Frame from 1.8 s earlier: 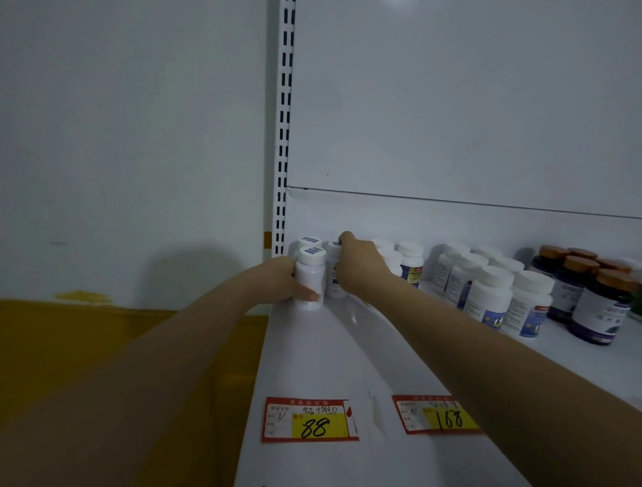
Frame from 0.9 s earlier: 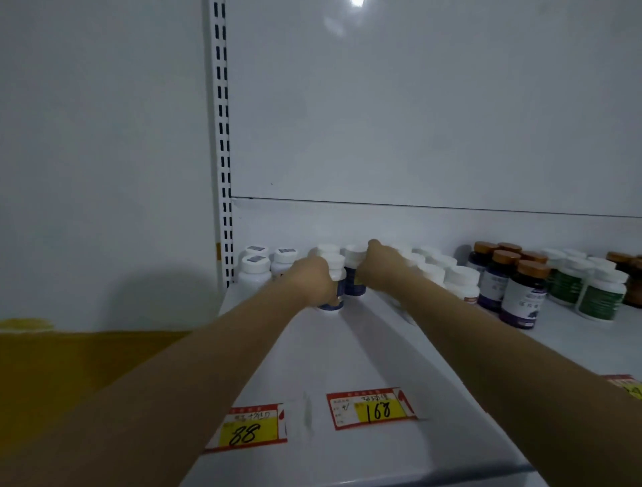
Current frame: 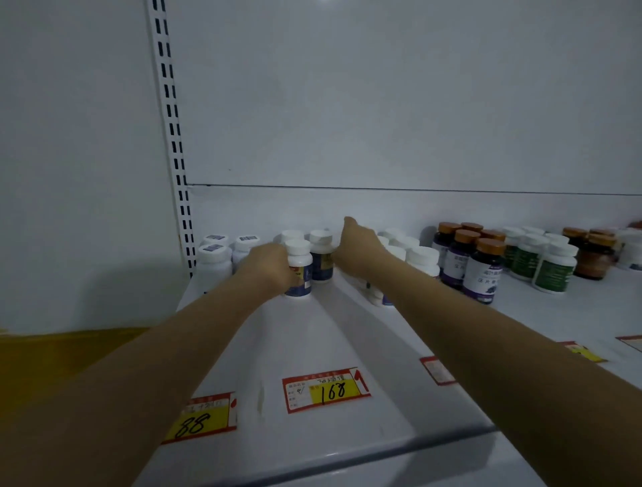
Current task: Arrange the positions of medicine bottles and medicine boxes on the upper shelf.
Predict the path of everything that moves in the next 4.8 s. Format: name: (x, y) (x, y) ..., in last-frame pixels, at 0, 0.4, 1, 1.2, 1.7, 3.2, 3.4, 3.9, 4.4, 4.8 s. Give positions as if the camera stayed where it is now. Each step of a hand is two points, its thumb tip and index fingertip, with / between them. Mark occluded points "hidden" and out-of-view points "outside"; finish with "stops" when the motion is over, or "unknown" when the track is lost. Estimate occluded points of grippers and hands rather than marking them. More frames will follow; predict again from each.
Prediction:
white bottle with navy and yellow label: (298, 267) (319, 267) (319, 267) (319, 267) (319, 267) (319, 267) (319, 267) (319, 267) (319, 267) hidden
left hand: (297, 272)/(281, 266) (370, 231)/(368, 242) (370, 232)/(380, 244) (371, 233)/(381, 244) (399, 220)/(376, 219) (496, 298)/(460, 262) (508, 269)/(469, 227) (578, 287)/(543, 260) (570, 296)/(534, 269) (516, 276)/(498, 257)
right hand: (337, 249)/(346, 226) (442, 205)/(428, 212) (416, 231)/(390, 245) (414, 231)/(387, 244) (434, 226)/(423, 232) (525, 267)/(514, 264) (568, 232)/(555, 227) (614, 251)/(597, 247) (592, 265)/(575, 261) (579, 255)/(560, 248)

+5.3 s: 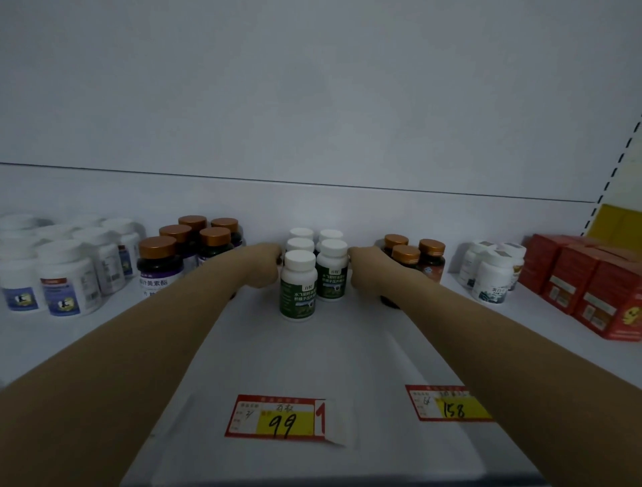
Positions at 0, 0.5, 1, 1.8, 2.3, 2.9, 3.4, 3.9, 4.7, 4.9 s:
left hand: (266, 271)/(279, 258) (357, 232)/(361, 201) (377, 292)/(368, 272) (370, 295)/(366, 276) (452, 279)/(447, 269) (531, 313)/(500, 284) (487, 291)/(469, 267) (478, 286)/(463, 267) (561, 287)/(554, 282) (555, 297)/(543, 287)
right hand: (354, 273)/(352, 260) (444, 223)/(438, 213) (451, 284)/(468, 297) (451, 277)/(456, 286) (535, 271)/(525, 273) (559, 297)/(548, 276) (533, 287)/(522, 279) (542, 278)/(530, 273) outside outside/(621, 279)

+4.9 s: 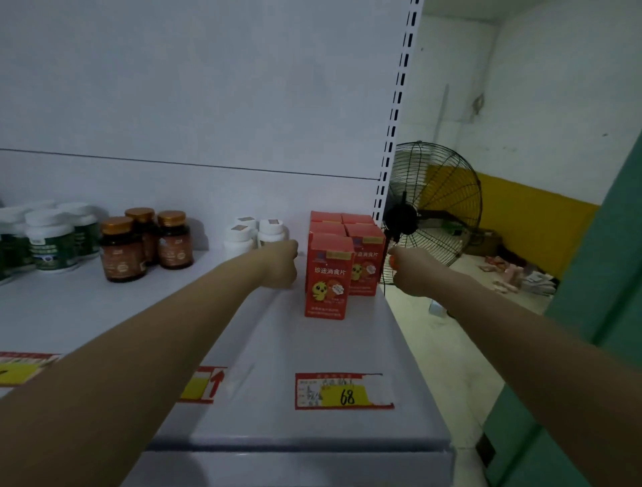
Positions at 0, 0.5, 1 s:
left hand: (287, 274)/(291, 265) (308, 283)/(309, 266) (292, 279)/(295, 268)
right hand: (403, 274)/(394, 260) (372, 271)/(369, 267) (399, 280)/(402, 294)

